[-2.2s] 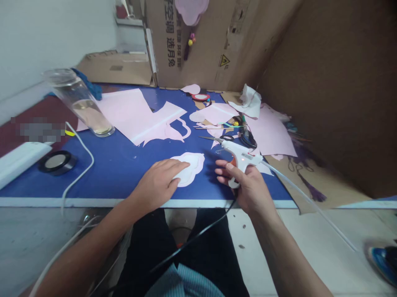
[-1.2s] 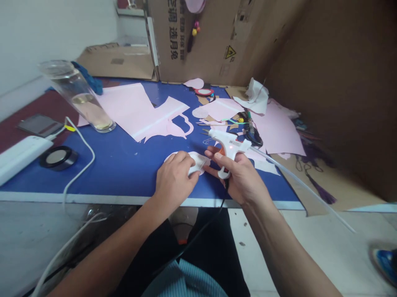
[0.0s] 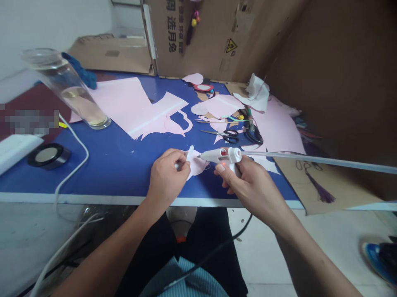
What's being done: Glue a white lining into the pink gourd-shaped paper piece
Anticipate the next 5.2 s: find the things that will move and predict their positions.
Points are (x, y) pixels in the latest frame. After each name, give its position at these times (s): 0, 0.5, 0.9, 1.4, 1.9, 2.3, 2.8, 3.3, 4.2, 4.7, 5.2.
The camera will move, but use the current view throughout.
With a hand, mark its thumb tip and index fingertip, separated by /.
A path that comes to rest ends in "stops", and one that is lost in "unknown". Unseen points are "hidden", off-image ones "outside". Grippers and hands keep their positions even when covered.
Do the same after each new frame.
white hot glue gun: (223, 156) (209, 154) (211, 153) (218, 158) (220, 162) (216, 158) (225, 156) (246, 152) (252, 148) stops
white paper lining: (190, 158) (183, 155) (183, 155) (184, 156) (184, 156) (185, 155) (186, 156) (193, 160) (200, 160) stops
left hand: (183, 163)/(186, 167) (183, 163)/(185, 168) (183, 164)/(186, 169) (183, 164)/(186, 169) (183, 164)/(186, 169) (183, 164)/(186, 168) (185, 164)/(187, 168) (190, 167)/(194, 174) (185, 155)/(192, 157) (193, 157)/(192, 157) (195, 159)/(192, 157)
right hand: (215, 163)/(219, 171) (205, 160)/(216, 171) (208, 160)/(218, 171) (213, 164)/(226, 177) (215, 169)/(227, 184) (211, 165)/(214, 171) (218, 162)/(225, 172) (237, 152)/(235, 168) (249, 148)/(234, 160) stops

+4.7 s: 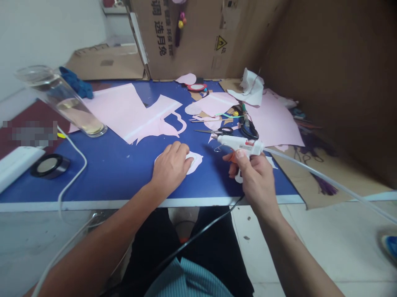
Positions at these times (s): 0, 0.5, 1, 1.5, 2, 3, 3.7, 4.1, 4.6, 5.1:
white hot glue gun: (243, 147) (243, 147) (244, 148) (243, 147) (243, 147) (244, 147) (243, 151) (233, 166) (226, 166) (222, 151)
left hand: (188, 158)/(187, 158) (191, 159)/(187, 158) (176, 165)/(190, 163) (180, 164)/(194, 159) (184, 167)/(193, 152) (178, 166)/(188, 156) (178, 165)/(189, 156) (181, 170)/(189, 158) stops
right hand: (237, 147)/(227, 158) (238, 147)/(227, 158) (236, 147)/(227, 159) (239, 148)/(227, 159) (238, 147)/(228, 159) (237, 148)/(227, 160) (236, 151)/(227, 164) (226, 171)/(227, 190) (217, 170)/(220, 183) (224, 141)/(212, 154)

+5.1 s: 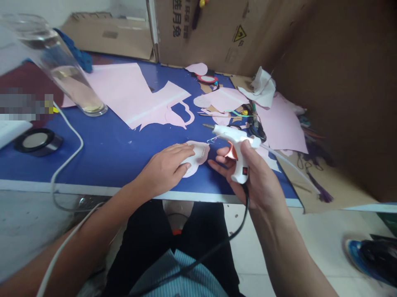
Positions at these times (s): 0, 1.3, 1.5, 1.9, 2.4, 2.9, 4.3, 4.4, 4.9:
white hot glue gun: (239, 147) (228, 140) (229, 140) (224, 144) (221, 144) (223, 144) (222, 167) (222, 167) (228, 161)
left hand: (187, 163)/(197, 153) (187, 168)/(187, 168) (184, 167)/(188, 169) (184, 163)/(190, 168) (193, 170)/(192, 165) (185, 168)/(188, 170) stops
right hand: (244, 137)/(226, 149) (231, 130)/(220, 135) (233, 131)/(220, 138) (228, 133)/(214, 145) (224, 134)/(209, 143) (226, 135)/(211, 144) (216, 172)/(220, 183) (216, 171)/(222, 186) (220, 166)/(225, 179)

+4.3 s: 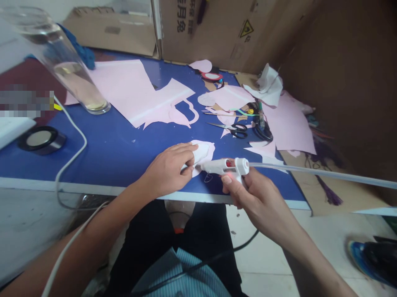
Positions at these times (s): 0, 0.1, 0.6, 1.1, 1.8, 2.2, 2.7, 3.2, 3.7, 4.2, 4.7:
white hot glue gun: (228, 167) (228, 167) (234, 161) (239, 157) (262, 153) (266, 153) stops
left hand: (187, 167)/(190, 171) (187, 167)/(191, 171) (187, 167)/(190, 171) (186, 167)/(190, 171) (187, 164)/(199, 164) (186, 165)/(201, 164) (200, 172)/(212, 158) (202, 162)/(210, 148) (199, 164)/(208, 148) (197, 175)/(208, 160) (204, 176)/(213, 155)
right hand: (223, 173)/(226, 184) (223, 171)/(228, 186) (227, 166)/(231, 179) (230, 161)/(234, 174) (256, 155)/(242, 168) (261, 154)/(244, 167) stops

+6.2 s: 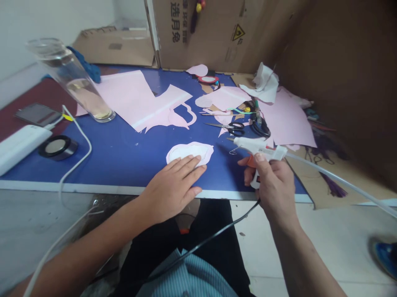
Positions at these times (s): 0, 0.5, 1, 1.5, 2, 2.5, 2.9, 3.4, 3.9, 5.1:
white hot glue gun: (261, 150) (261, 151) (267, 151) (269, 152) (264, 154) (256, 155) (250, 153) (243, 155) (236, 154) (229, 152)
pink gourd-shaped paper piece: (190, 156) (191, 160) (198, 163) (203, 167) (202, 161) stops
white paper lining: (190, 153) (191, 159) (198, 163) (204, 166) (203, 159) (205, 160) (205, 160) (206, 160) (204, 160) (203, 158)
left hand: (200, 186)/(207, 168) (172, 152)/(175, 140) (195, 165)/(206, 152) (188, 162)/(198, 156) (186, 168)/(197, 161) (191, 170)/(204, 163) (190, 169)/(204, 163) (188, 167)/(204, 163) (191, 169)/(203, 166) (190, 165)/(205, 166)
right hand: (256, 150)/(240, 162) (257, 151)/(241, 164) (263, 150)/(245, 164) (262, 151)/(245, 163) (264, 151)/(250, 154) (262, 148)/(245, 153) (255, 148)/(237, 153) (246, 148)/(230, 154) (240, 148)/(224, 153) (233, 146)/(216, 151)

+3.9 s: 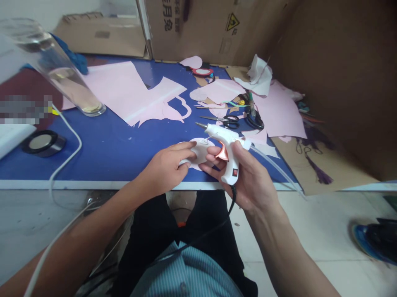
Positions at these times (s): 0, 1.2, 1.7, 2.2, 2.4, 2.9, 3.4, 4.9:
white hot glue gun: (230, 145) (223, 144) (222, 144) (236, 177) (223, 179) (207, 173) (200, 173) (220, 170)
left hand: (187, 163)/(198, 159) (186, 158)/(200, 159) (189, 161)/(198, 164) (189, 158)/(190, 166) stops
right hand: (235, 139)/(218, 145) (228, 137)/(211, 143) (226, 137)/(208, 145) (228, 181)/(220, 175) (216, 187)/(210, 174) (201, 183)/(198, 169) (193, 183)/(194, 171) (211, 179)/(212, 177)

